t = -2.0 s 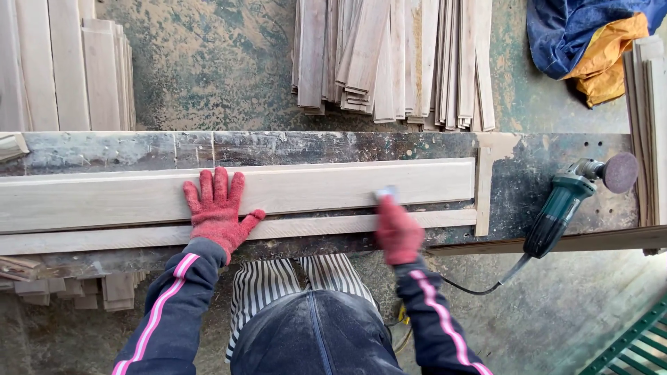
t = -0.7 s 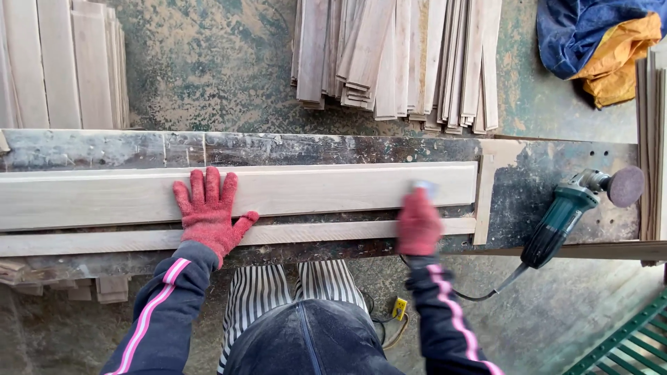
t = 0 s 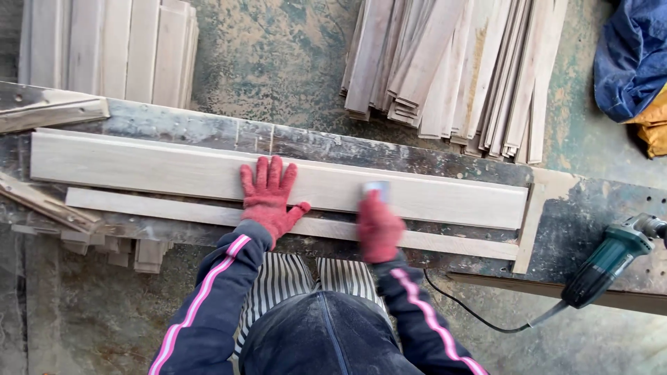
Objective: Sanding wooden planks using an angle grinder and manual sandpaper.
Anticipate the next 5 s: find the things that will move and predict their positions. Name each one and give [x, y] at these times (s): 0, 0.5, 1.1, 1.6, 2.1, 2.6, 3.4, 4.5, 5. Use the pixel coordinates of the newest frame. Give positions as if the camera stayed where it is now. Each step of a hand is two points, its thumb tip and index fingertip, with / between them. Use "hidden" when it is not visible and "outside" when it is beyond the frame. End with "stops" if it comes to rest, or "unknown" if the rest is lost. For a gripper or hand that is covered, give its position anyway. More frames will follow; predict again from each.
small folded piece of sandpaper: [375, 191] [424, 207] [387, 202] [381, 187] [376, 204] [380, 199] [218, 159] [245, 182] [343, 178]
left hand: [308, 209]/[291, 169] [130, 147]/[98, 118] [128, 157]/[126, 124] [126, 155]/[123, 123] [122, 153]/[119, 121] [122, 154]/[118, 119] [125, 156]/[121, 123] [122, 154]/[119, 123] [119, 154]/[114, 118]
right hand: [369, 205]/[373, 191] [402, 211]/[412, 207] [360, 206]/[370, 204] [361, 190]/[367, 191] [357, 209]/[367, 203] [362, 205]/[369, 204] [217, 174]/[222, 157] [251, 196]/[250, 177] [333, 182]/[342, 180]

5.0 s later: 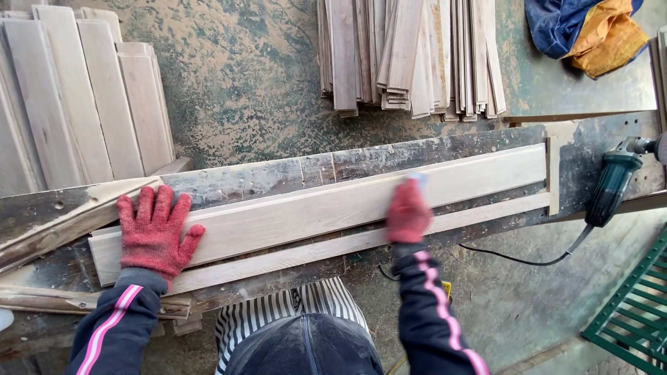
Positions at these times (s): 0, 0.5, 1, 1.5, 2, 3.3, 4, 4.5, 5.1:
small folded piece of sandpaper: [416, 181] [467, 168] [236, 218] [183, 230] [280, 221] [207, 274] [68, 309] [61, 308] [68, 307]
left hand: [202, 228]/[183, 194] [204, 227]/[188, 196] [164, 229]/[123, 208] [128, 273]/[111, 262] [114, 278]/[97, 261] [120, 276]/[115, 283] [135, 261]/[130, 267] [123, 268]/[118, 274] [128, 261]/[119, 269]
right hand: [409, 188]/[414, 183] [444, 178]/[453, 173] [241, 238]/[240, 224] [197, 258]/[189, 231] [291, 242]/[272, 219] [228, 313]/[202, 269] [117, 362]/[84, 311] [101, 358]/[78, 306] [113, 356]/[87, 306]

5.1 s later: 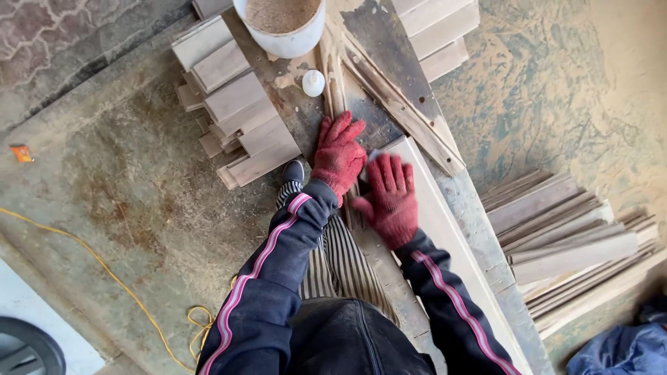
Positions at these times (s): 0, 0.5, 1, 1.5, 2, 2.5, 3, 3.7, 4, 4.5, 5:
small folded piece of sandpaper: [375, 158] [420, 217] [458, 267] [444, 219] hidden hidden hidden [398, 152] [394, 146] [421, 143] [392, 152]
left hand: [368, 157]/[361, 154] [367, 153]/[360, 155] [374, 172]/[373, 146] [369, 162]/[369, 157] [370, 158]/[370, 153] [372, 159]/[373, 154] [372, 160]/[372, 154] [367, 151]/[360, 142] [365, 152]/[359, 143] [371, 151]/[360, 144] [371, 150]/[362, 144]
right hand: [348, 210]/[370, 166] [359, 219]/[386, 178] [430, 269]/[454, 258] [417, 220]/[441, 212] [388, 178]/[406, 165] [388, 184]/[409, 175] [406, 208]/[422, 200] [357, 160]/[376, 152] [356, 156]/[377, 146] [398, 154]/[414, 145] [378, 160]/[378, 165]

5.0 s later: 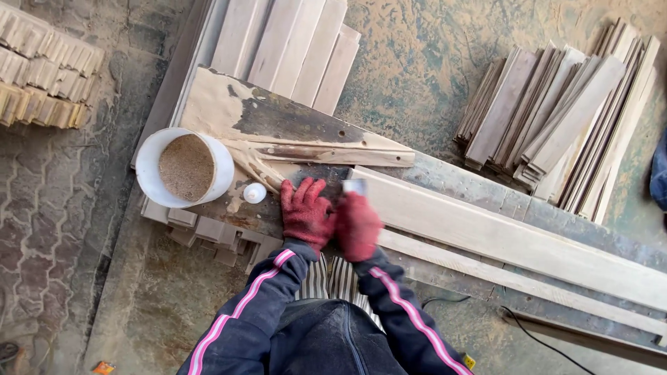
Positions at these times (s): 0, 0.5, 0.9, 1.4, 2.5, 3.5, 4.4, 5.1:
small folded piece of sandpaper: [354, 189] [438, 201] [427, 190] [400, 218] [411, 230] [432, 237] [471, 260] [412, 230]
left hand: [337, 205]/[327, 208] [340, 209]/[331, 212] [341, 209]/[331, 212] [345, 211]/[338, 214] [341, 210]/[342, 194] stops
right hand: [349, 203]/[352, 205] [422, 204]/[423, 210] [420, 199]/[419, 204] [397, 228]/[400, 222] [416, 242]/[412, 235] [435, 250]/[430, 240] [472, 269]/[466, 259] [410, 247]/[410, 235]

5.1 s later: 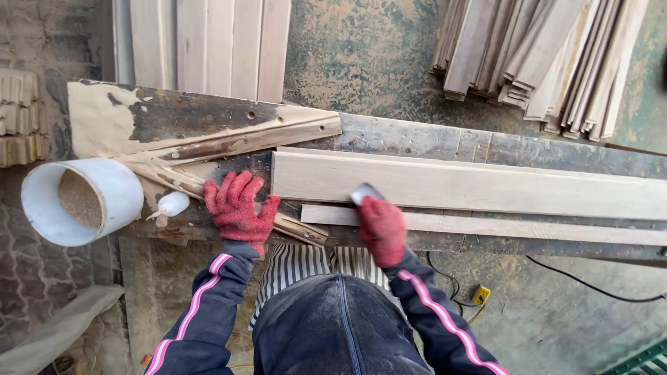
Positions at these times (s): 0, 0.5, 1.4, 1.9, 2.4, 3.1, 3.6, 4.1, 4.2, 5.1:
small folded piece of sandpaper: [366, 195] [365, 188] [366, 193] [380, 196] [393, 194] [463, 199] [468, 197] [399, 185] [453, 194] [382, 171]
right hand: [367, 214]/[364, 201] [364, 203]/[362, 200] [366, 195]/[365, 203] [380, 199]/[379, 206] [398, 200]/[398, 210] [449, 202]/[449, 208] [460, 197]/[454, 207] [388, 191]/[389, 200] [437, 194]/[437, 206] [381, 181]/[381, 188]

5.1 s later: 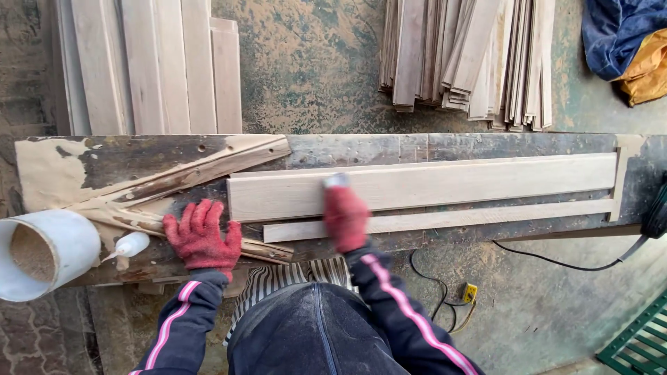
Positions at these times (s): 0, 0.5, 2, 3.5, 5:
small folded piece of sandpaper: [336, 182] [484, 168] [389, 198] [350, 202] [290, 211]
right hand: [336, 192]/[338, 198] [464, 171]/[465, 179] [393, 209]/[385, 204] [345, 209]/[345, 211] [295, 221]/[299, 222]

